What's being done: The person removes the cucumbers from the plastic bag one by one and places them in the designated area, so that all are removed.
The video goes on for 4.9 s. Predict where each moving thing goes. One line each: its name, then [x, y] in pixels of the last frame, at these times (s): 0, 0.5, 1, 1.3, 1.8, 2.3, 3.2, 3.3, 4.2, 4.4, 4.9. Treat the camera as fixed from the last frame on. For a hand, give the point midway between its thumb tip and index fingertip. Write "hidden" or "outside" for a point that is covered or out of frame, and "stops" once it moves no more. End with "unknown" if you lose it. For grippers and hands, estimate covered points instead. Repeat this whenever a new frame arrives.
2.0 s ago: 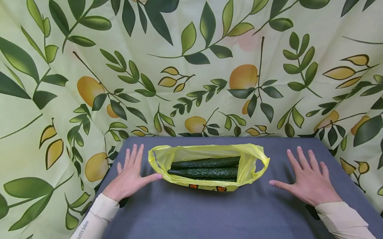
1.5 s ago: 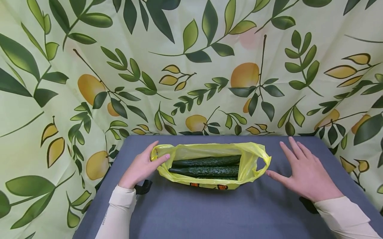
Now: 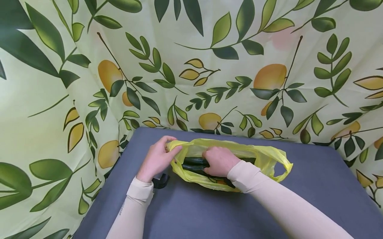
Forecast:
dark green cucumber: [218, 164] [217, 171] [217, 172] [216, 172] [217, 171] [218, 167] [219, 164] [221, 162] [261, 120] [297, 108] [334, 125]
right hand: [207, 167] [209, 171] [208, 169] [208, 168] [209, 169] [211, 167] [212, 162] [211, 159] [261, 116] [294, 107] [336, 116]

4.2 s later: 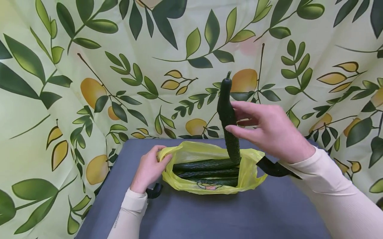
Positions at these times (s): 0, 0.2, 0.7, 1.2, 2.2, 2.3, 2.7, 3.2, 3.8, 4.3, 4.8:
dark green cucumber: [228, 119] [256, 106] [297, 118] [289, 150] [273, 163] [273, 164] [272, 166] [270, 167] [273, 166] [276, 172] [276, 172]
right hand: [229, 116] [253, 106] [296, 111] [280, 143] [265, 157] [265, 157] [265, 160] [264, 161] [265, 162] [257, 136] [201, 152]

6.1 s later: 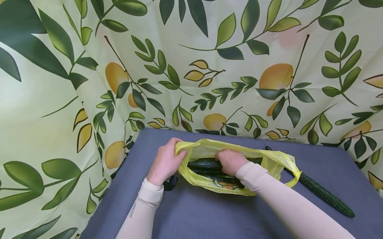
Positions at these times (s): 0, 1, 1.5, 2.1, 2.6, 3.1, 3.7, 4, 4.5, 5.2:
dark green cucumber: [224, 165] [227, 165] [227, 164] [223, 145] [245, 117] [292, 121] [309, 164] [305, 177] [301, 183] [301, 183]
right hand: [225, 168] [228, 168] [224, 165] [222, 147] [246, 122] [291, 123] [308, 165] [301, 178] [295, 178] [293, 177]

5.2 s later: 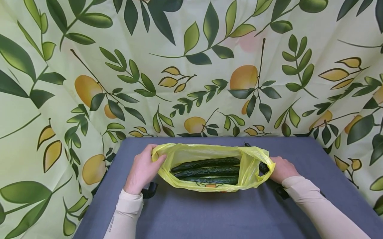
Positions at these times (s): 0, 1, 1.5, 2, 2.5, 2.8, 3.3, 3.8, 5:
dark green cucumber: [274, 174] [279, 180] stops
dark green cucumber: [207, 171] [207, 171] [207, 171] [207, 171] [206, 171] [206, 171] [206, 170] [206, 167] [204, 163]
right hand: [268, 169] [241, 134] [197, 155] [204, 169] [207, 169] [206, 169] [207, 170] [208, 170] [200, 165]

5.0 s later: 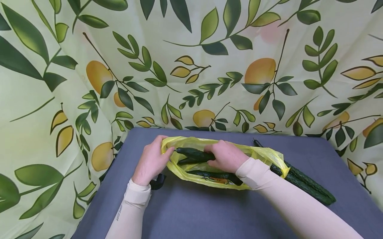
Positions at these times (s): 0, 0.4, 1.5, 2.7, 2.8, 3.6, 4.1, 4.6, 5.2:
dark green cucumber: [213, 158] [210, 149] [262, 98] [291, 158] [290, 159] [292, 164] [295, 169] stops
right hand: [209, 161] [206, 151] [263, 105] [289, 163] [288, 164] [284, 163] [283, 143] [226, 137] [215, 168]

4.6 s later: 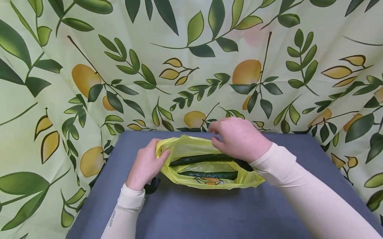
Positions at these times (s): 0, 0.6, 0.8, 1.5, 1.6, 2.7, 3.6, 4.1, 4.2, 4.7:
dark green cucumber: [209, 175] [209, 175] [208, 175] [209, 177] [209, 177] [207, 174] [208, 163] [205, 157] [203, 155] [200, 139]
right hand: [215, 137] [206, 168] [209, 173] [211, 179] [211, 179] [210, 178] [215, 169] [210, 163] [207, 161] [204, 146]

